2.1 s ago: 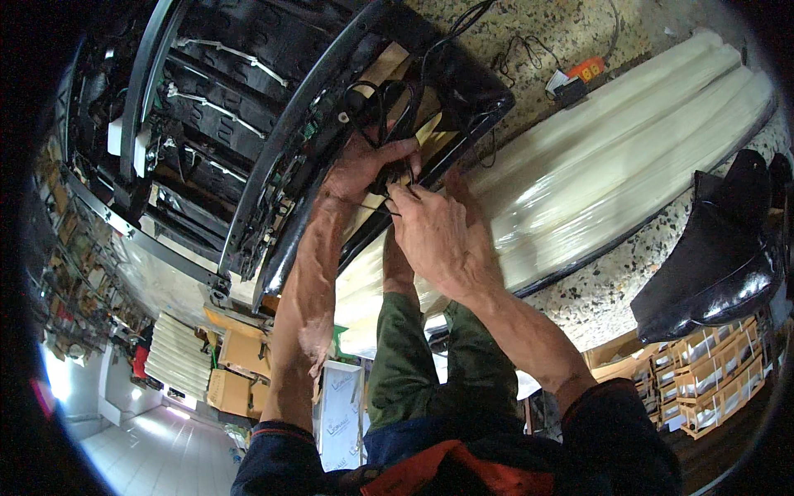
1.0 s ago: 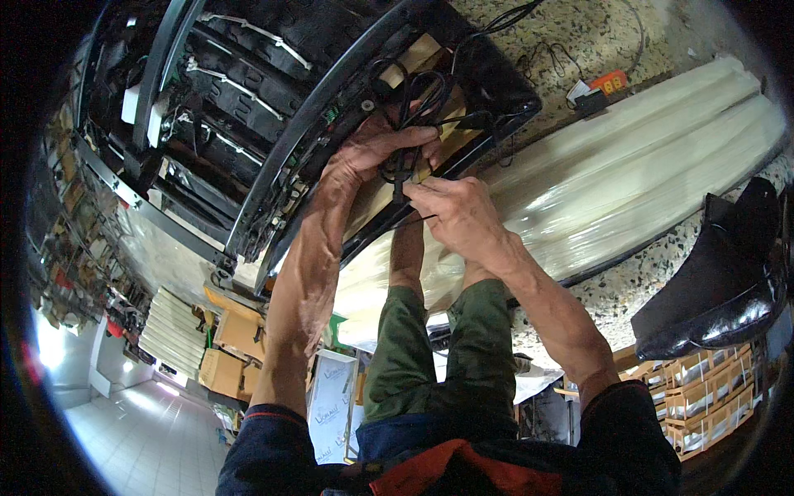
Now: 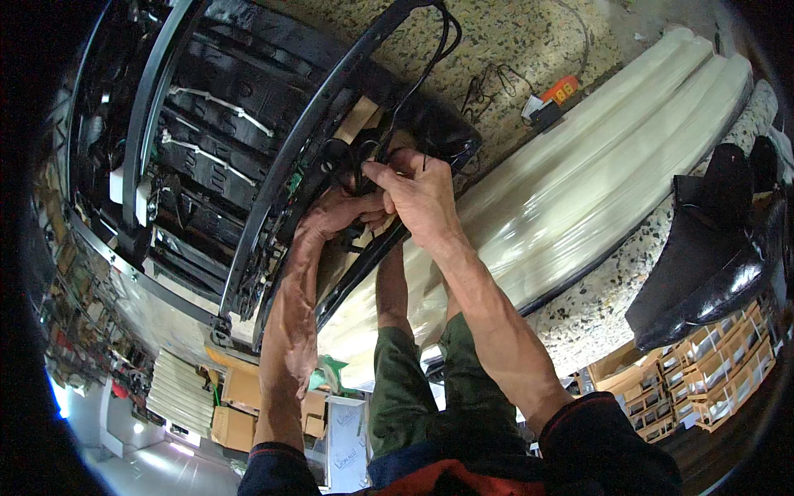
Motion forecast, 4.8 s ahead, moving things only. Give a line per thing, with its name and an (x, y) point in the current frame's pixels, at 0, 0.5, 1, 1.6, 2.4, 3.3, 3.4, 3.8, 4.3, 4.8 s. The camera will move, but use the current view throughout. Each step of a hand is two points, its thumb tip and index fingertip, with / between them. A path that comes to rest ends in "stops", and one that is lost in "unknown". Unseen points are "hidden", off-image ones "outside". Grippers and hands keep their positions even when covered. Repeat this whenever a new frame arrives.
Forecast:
black cable bundle: (362, 167) (369, 173) (375, 161) (384, 151) (370, 159) (371, 165) (369, 165) (372, 164) stops
black zip tie: (424, 161) (464, 97) (509, 30) hidden hidden (430, 201) (442, 207) (441, 209) (396, 180) (393, 181)
left hand: (388, 206)/(380, 192) (389, 198)/(377, 198) (394, 180)/(382, 191) (383, 191)/(381, 178) (375, 182)/(380, 192) (379, 183)/(385, 186) (377, 182)/(384, 192) (381, 183)/(385, 189) stops
right hand: (369, 167)/(376, 176) (431, 44)/(450, 52) (449, 40)/(457, 42) (360, 168)/(395, 174) (380, 165)/(393, 174) (453, 215)/(449, 220) (454, 215)/(446, 224) (450, 215)/(446, 220) (408, 184)/(407, 178) (402, 178)/(394, 178)

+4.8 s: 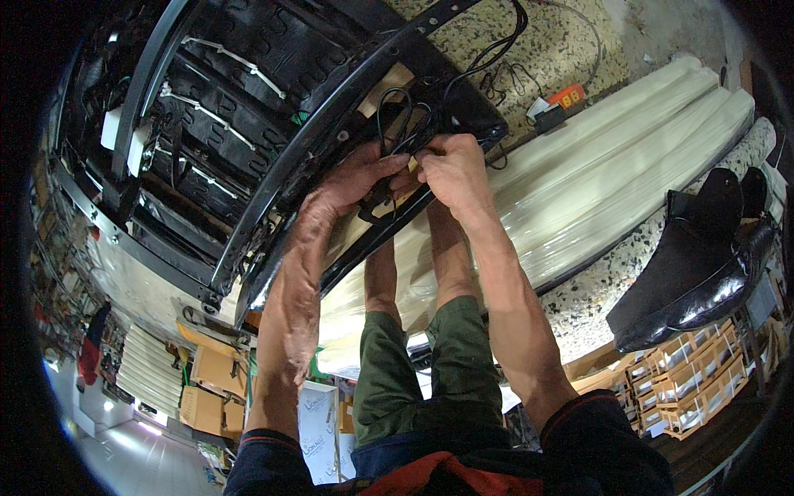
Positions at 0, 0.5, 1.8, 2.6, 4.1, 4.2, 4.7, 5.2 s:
black cable bundle: (399, 136) (416, 124) (417, 125) (415, 127) (458, 130) (455, 130) (419, 129) (413, 126)
black zip tie: (416, 157) hidden (396, 166) (394, 158) hidden hidden (403, 156) hidden
left hand: (405, 162)/(410, 161) (403, 161)/(402, 158) (403, 157)/(409, 125) (411, 164)/(403, 122) (405, 160)/(408, 121) (404, 164)/(408, 128) (402, 154)/(405, 124) (410, 159)/(414, 129)
right hand: (426, 155)/(416, 155) (397, 136)/(406, 148) (409, 173)/(410, 173) (402, 167)/(406, 172) (400, 188)/(409, 192) (410, 197)/(414, 197) (419, 176)/(426, 149) (395, 180)/(390, 171)

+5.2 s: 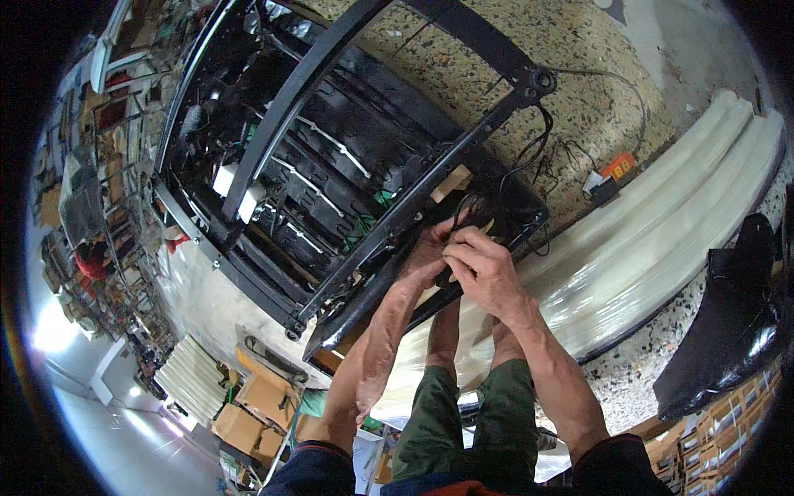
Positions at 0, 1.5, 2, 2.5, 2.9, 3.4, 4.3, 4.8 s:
black cable bundle: (465, 217) (485, 235) (483, 228) (480, 221) (471, 222) (455, 239) (436, 228) (435, 227)
left hand: (470, 239)/(474, 212) (477, 246)/(477, 242) (463, 247)/(465, 240) (460, 227)/(453, 208) (450, 240)/(446, 221) (409, 266)/(412, 260) (408, 250)/(413, 249) (408, 240)/(414, 234)
right hand: (453, 257)/(450, 250) (476, 267)/(480, 276) (477, 253)/(478, 274) (465, 276)/(473, 259) (514, 259)/(518, 243) (496, 274)/(498, 257) (466, 209)/(446, 203) (436, 214)/(446, 208)

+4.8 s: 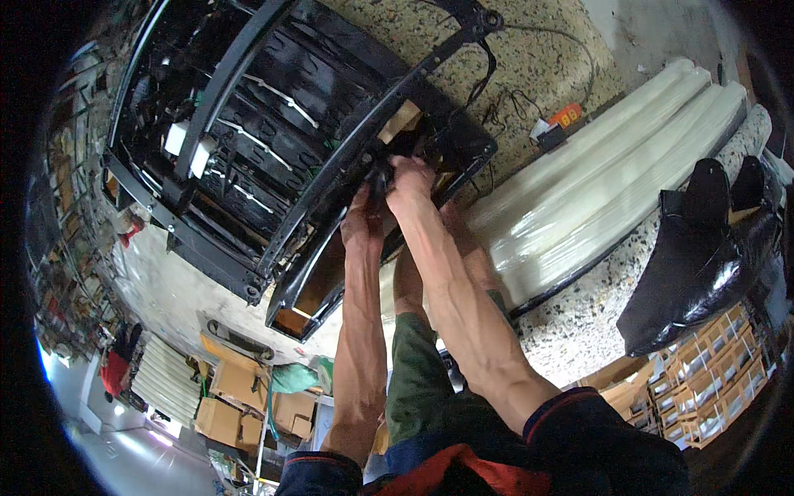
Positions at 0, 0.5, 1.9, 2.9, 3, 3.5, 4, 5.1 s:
black cable bundle: (387, 167) (412, 168) (415, 145) (422, 157) (439, 151) (456, 130) (426, 138) (423, 139)
left hand: (360, 186)/(366, 180) (368, 165)/(373, 156) (377, 145)/(396, 132) (402, 155)/(413, 146) (432, 157)/(429, 144) (443, 163)/(423, 143) (437, 149)/(419, 145) (408, 134)/(411, 140)
right hand: (387, 157)/(396, 151) (437, 179)/(440, 161) (430, 158)/(432, 134) (406, 124)/(420, 112) (446, 127)/(459, 122) (406, 146)/(405, 123) (477, 206)/(475, 194) (484, 203)/(481, 194)

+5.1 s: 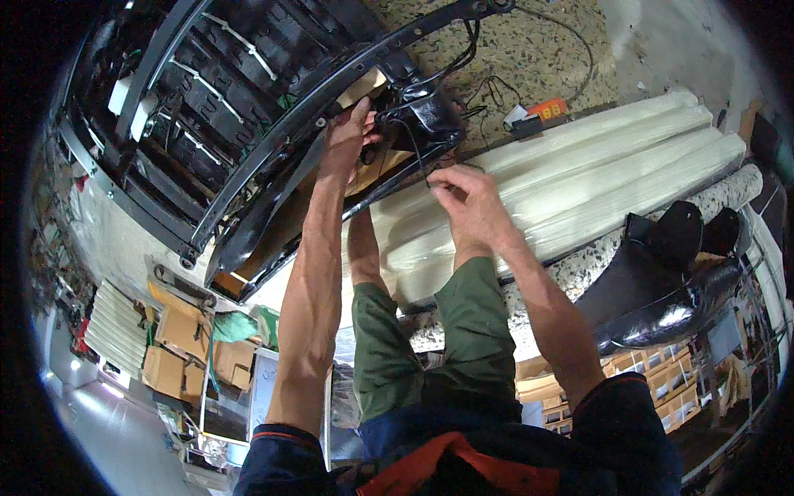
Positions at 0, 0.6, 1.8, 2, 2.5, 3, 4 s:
black cable bundle: (382, 112) (388, 111) (403, 141) (399, 141) (415, 126) (392, 117) (395, 122)
left hand: (368, 100)/(371, 106) (374, 95)/(374, 100) (386, 129)/(386, 115) (378, 125)/(374, 107) (401, 121)/(397, 121) (353, 115)/(356, 109) (389, 135)/(379, 112)
right hand: (437, 190)/(436, 180) (404, 144)/(397, 121) (366, 119)/(368, 111) (362, 118)/(362, 106) (358, 96)/(360, 91) (386, 90)/(388, 83) (368, 89)/(372, 81)

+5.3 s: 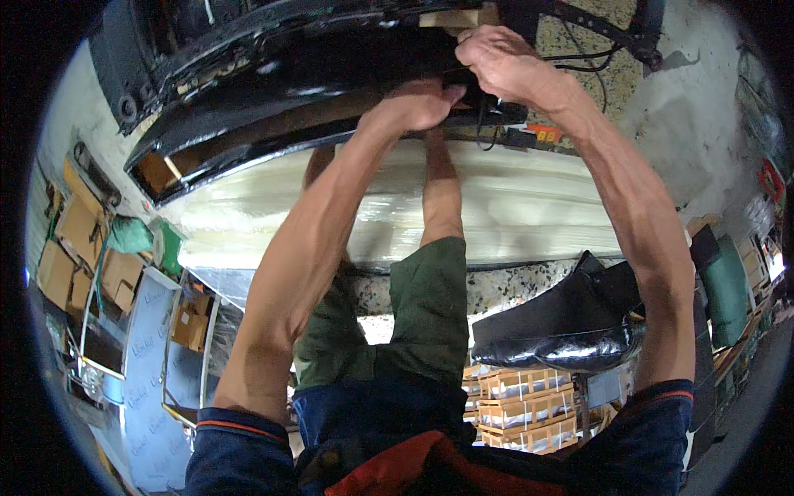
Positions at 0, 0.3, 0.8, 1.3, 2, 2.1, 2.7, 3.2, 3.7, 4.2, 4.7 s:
black cable bundle: (478, 84) (437, 76) (467, 84) (444, 60) (450, 68) (464, 71) (455, 70) (446, 65) (444, 70) (459, 75) (455, 66)
black zip tie: (463, 113) (463, 113) (463, 113) (463, 113) (463, 113) (463, 113) (421, 90) (424, 105) (424, 105) (424, 105) hidden
left hand: (458, 97)/(443, 92) (427, 100)/(435, 61) (437, 102)/(446, 96) (416, 35)/(413, 30) (411, 43)/(406, 33) (431, 74)/(421, 64) (406, 94)/(408, 87) (395, 76)/(392, 64) (424, 58)/(426, 48) (420, 42)/(425, 36) (444, 51)/(439, 40)
right hand: (477, 66)/(465, 57) (445, 92)/(451, 87) (478, 126)/(483, 116) (465, 108)/(479, 94) (465, 94)/(453, 88) (473, 97)/(461, 89) (454, 95)/(468, 84) (454, 88)/(462, 75) (453, 95)/(460, 81) (454, 108)/(461, 91) (459, 111)/(464, 95)

